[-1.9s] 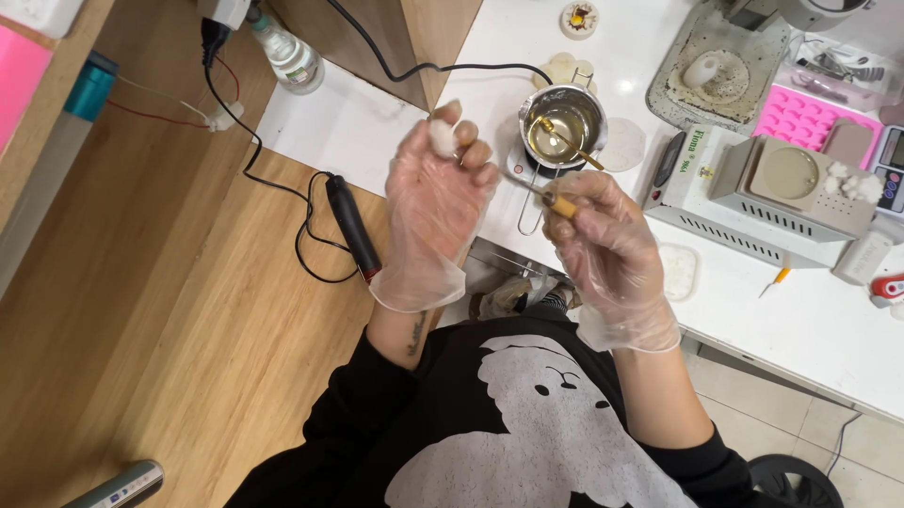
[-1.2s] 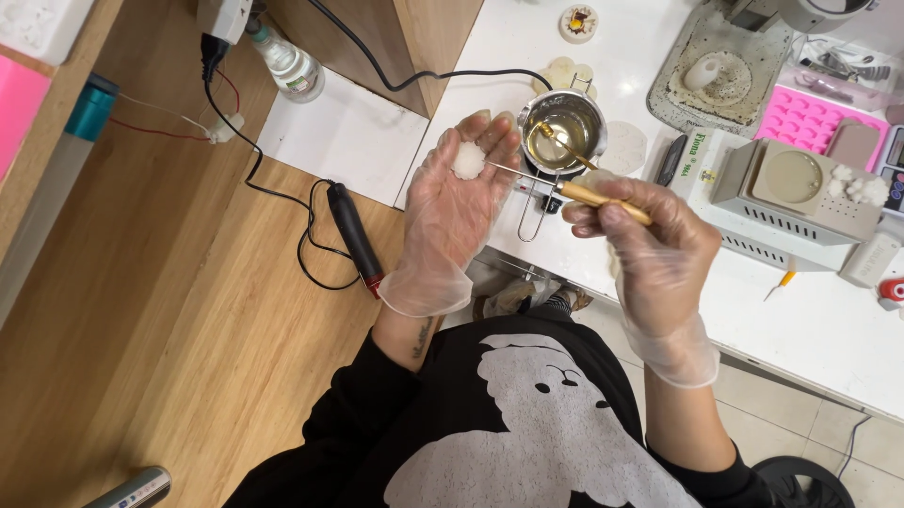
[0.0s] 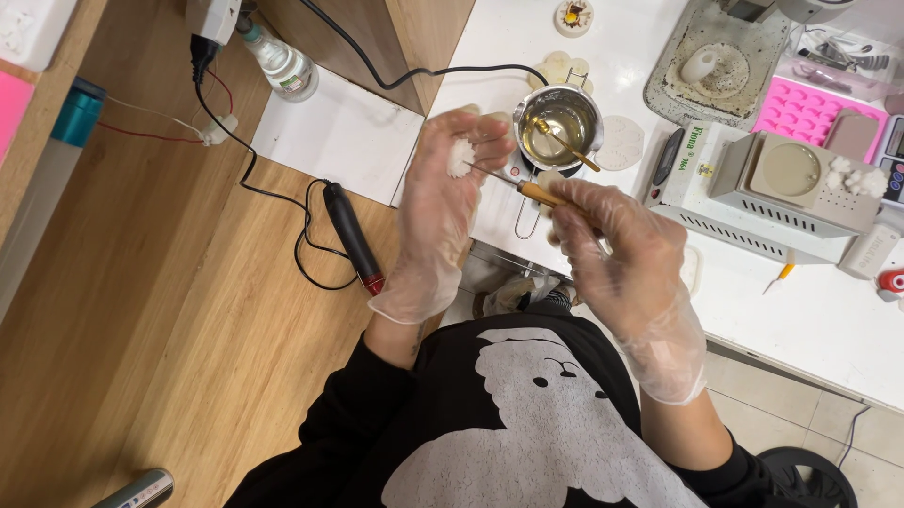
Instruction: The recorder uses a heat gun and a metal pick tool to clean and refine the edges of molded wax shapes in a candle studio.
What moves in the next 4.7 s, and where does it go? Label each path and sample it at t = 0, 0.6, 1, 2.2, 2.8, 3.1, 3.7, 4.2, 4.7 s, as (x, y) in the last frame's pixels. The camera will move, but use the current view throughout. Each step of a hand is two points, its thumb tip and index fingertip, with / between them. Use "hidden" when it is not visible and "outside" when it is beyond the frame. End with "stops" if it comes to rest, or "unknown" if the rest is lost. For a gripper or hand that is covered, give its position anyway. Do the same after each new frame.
small white molded wax shape: (460, 158) (494, 157) (494, 177) (456, 200) (392, 233) (393, 244) (395, 259) (418, 233) (442, 194)
metal pick with wooden handle: (531, 189) (535, 199) (554, 211) (556, 216) (527, 219) (530, 231) (501, 259) (641, 249) (634, 264)
left hand: (449, 127)/(477, 116) (495, 168)/(501, 137) (520, 195)/(529, 148) (525, 212)/(540, 170) (450, 208)/(478, 187) (441, 219)/(472, 200) (416, 244)/(443, 222) (439, 238)/(439, 221) (453, 217)/(455, 200)
right hand: (564, 209)/(557, 186) (555, 212)/(529, 201) (578, 203)/(562, 249) (582, 220)/(562, 244) (544, 221)/(538, 211) (548, 222)/(534, 234) (521, 255)/(509, 268) (633, 266)/(626, 243) (634, 283)/(627, 263)

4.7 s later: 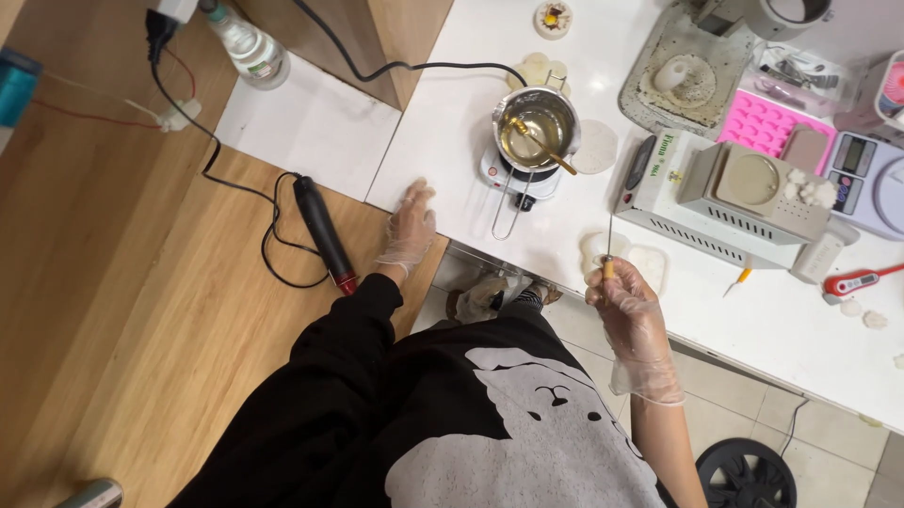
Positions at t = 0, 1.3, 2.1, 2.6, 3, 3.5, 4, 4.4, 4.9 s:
small white molded wax shape: (421, 189) (252, 227) (252, 227) (252, 227) hidden hidden hidden hidden hidden
metal pick with wooden handle: (609, 264) (244, 319) (302, 248) (273, 191) (287, 240) (325, 273) stops
black heat gun with red nozzle: (325, 236) (317, 237) (325, 235) (301, 301) (332, 220) (284, 268) (312, 239) stops
left hand: (430, 212)/(432, 195) (244, 314)/(270, 306) (311, 241)/(333, 240) (311, 194)/(322, 186) (281, 245)/(305, 251) (330, 270)/(338, 278) stops
right hand: (609, 282)/(602, 263) (324, 233)/(348, 186) (365, 192)/(351, 201) (364, 269)/(334, 249) (385, 220)/(385, 148) (362, 251)/(363, 176) (394, 224)/(394, 147) (385, 231)/(383, 152) (382, 235)/(381, 162)

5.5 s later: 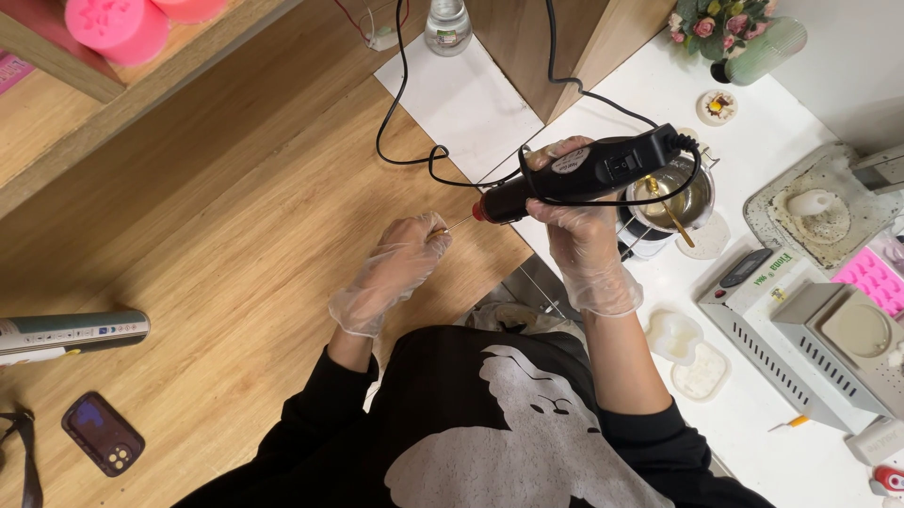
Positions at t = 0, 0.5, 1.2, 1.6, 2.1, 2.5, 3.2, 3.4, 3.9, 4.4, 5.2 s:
metal pick with wooden handle: (441, 231) (442, 231) (443, 232) (442, 233) (443, 234) (441, 233) (440, 231) (440, 231) (440, 232) (440, 233) (440, 165)
black heat gun with red nozzle: (576, 174) (576, 175) (575, 178) (574, 179) (573, 179) (573, 176) (573, 177) (572, 177) (571, 177) (570, 177) (487, 200)
left hand: (448, 236)/(444, 244) (449, 237)/(445, 243) (450, 237)/(445, 246) (450, 238)/(445, 247) (450, 237)/(445, 248) (448, 239)/(444, 246) (449, 238)/(443, 242) (448, 238)/(443, 246) (449, 238)/(442, 245) (449, 239)/(445, 246) (489, 188)/(448, 191)
right hand: (529, 217)/(561, 153) (526, 218)/(558, 155) (524, 220)/(557, 156) (522, 219)/(556, 155) (520, 220)/(555, 154) (519, 219)/(553, 154) (519, 219)/(553, 155) (518, 219)/(552, 155) (518, 218)/(551, 155) (517, 219)/(551, 155) (455, 237)/(458, 193)

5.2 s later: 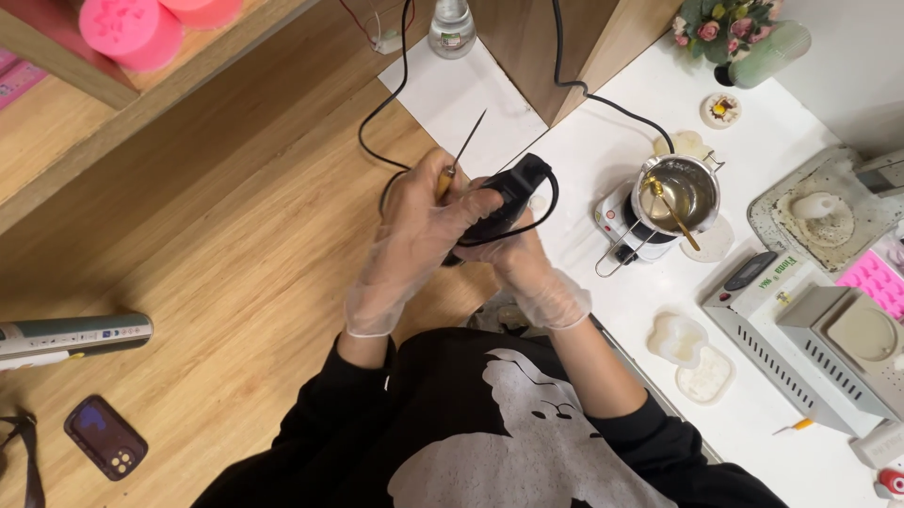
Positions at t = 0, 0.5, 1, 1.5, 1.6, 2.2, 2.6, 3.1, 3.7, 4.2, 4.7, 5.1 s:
small white molded wax shape: (538, 205) (538, 205) (538, 205) (538, 205) (538, 205) (539, 208) (546, 199) (552, 206) stops
metal pick with wooden handle: (449, 172) (418, 175) (417, 203) (546, 250) (576, 261) (618, 269) (598, 245) (589, 247) stops
black heat gun with red nozzle: (496, 206) (449, 209) (449, 190) stops
left hand: (499, 196)/(457, 198) (448, 174)/(429, 186) (415, 202)/(430, 223) (534, 208)/(534, 202) (557, 206)/(541, 199) (544, 221)/(543, 197) (553, 214)/(559, 178) (553, 221)/(561, 182) (554, 219)/(567, 184) (553, 219)/(566, 185) stops
right hand: (463, 243)/(465, 198) (431, 238)/(425, 208) (453, 194)/(446, 195) (548, 236)/(538, 234) (588, 249)/(571, 246) (622, 277)/(623, 269) (599, 254)/(602, 245) (588, 259)/(590, 251) (588, 254)/(587, 248) stops

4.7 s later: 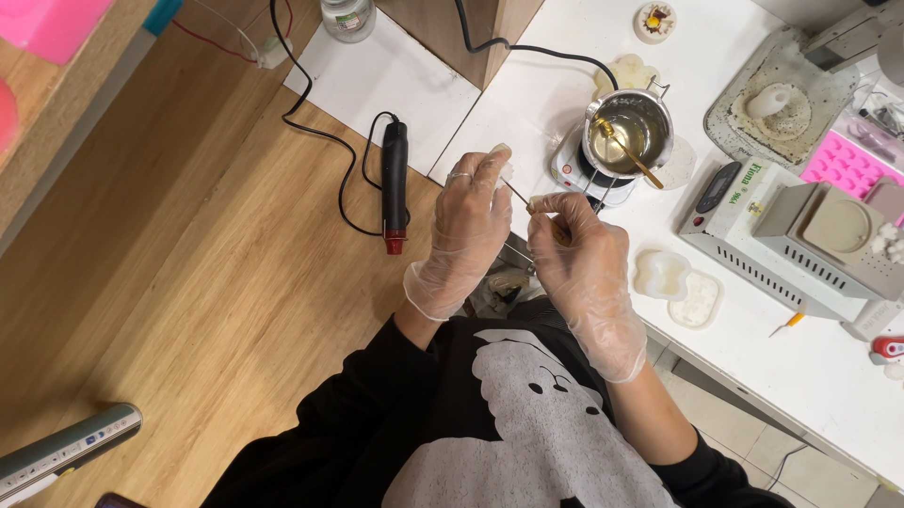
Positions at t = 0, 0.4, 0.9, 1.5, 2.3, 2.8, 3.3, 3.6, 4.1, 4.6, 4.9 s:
small white molded wax shape: (503, 172) (502, 172) (476, 158) (490, 156) (494, 155) (495, 155) (491, 150) (496, 149) stops
metal pick with wooden handle: (538, 212) (536, 211) (568, 197) (543, 211) stops
left hand: (501, 187)/(504, 149) (501, 187)/(500, 149) (490, 175)/(481, 132) (467, 147)/(509, 136) (475, 151)/(511, 135) (480, 151)/(513, 135) (470, 143)/(495, 143) (476, 143)/(494, 147) (480, 145)/(494, 147) (489, 152)/(497, 152) (491, 152)/(497, 150)
right hand: (538, 222)/(539, 212) (537, 221)/(539, 210) (578, 206)/(579, 200) (550, 220)/(550, 212) (553, 225)/(551, 213) (545, 226)/(550, 225) (555, 224)/(556, 217) (551, 224)/(555, 216) (554, 224)/(557, 218) (545, 227)/(552, 221) (543, 227)/(549, 216)

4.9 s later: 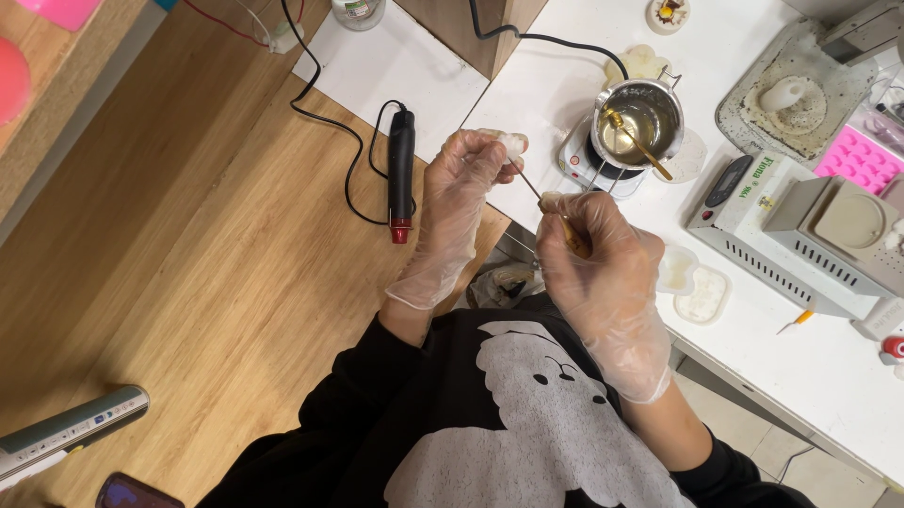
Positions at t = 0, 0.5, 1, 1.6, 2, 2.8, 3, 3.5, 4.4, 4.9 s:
small white molded wax shape: (510, 145) (503, 144) (508, 145) (511, 145) (414, 146) (500, 174) (660, 175) (811, 194) (870, 178) outside
metal pick with wooden handle: (547, 207) (548, 206) (551, 205) (549, 202) (525, 196) (498, 113) stops
left hand: (499, 147)/(505, 146) (485, 137)/(499, 141) (491, 139)/(502, 142) (499, 146)/(502, 145) (398, 144)/(405, 136) (490, 178)/(496, 155) (657, 182)/(652, 160) (807, 203)/(809, 186) (879, 178)/(857, 169) outside
right hand: (549, 222)/(556, 211) (557, 221)/(562, 214) (557, 218)/(563, 213) (554, 212)/(561, 205) (536, 220)/(528, 194) (527, 275)/(510, 260) (833, 263)/(806, 251) (878, 145)/(872, 135) outside outside

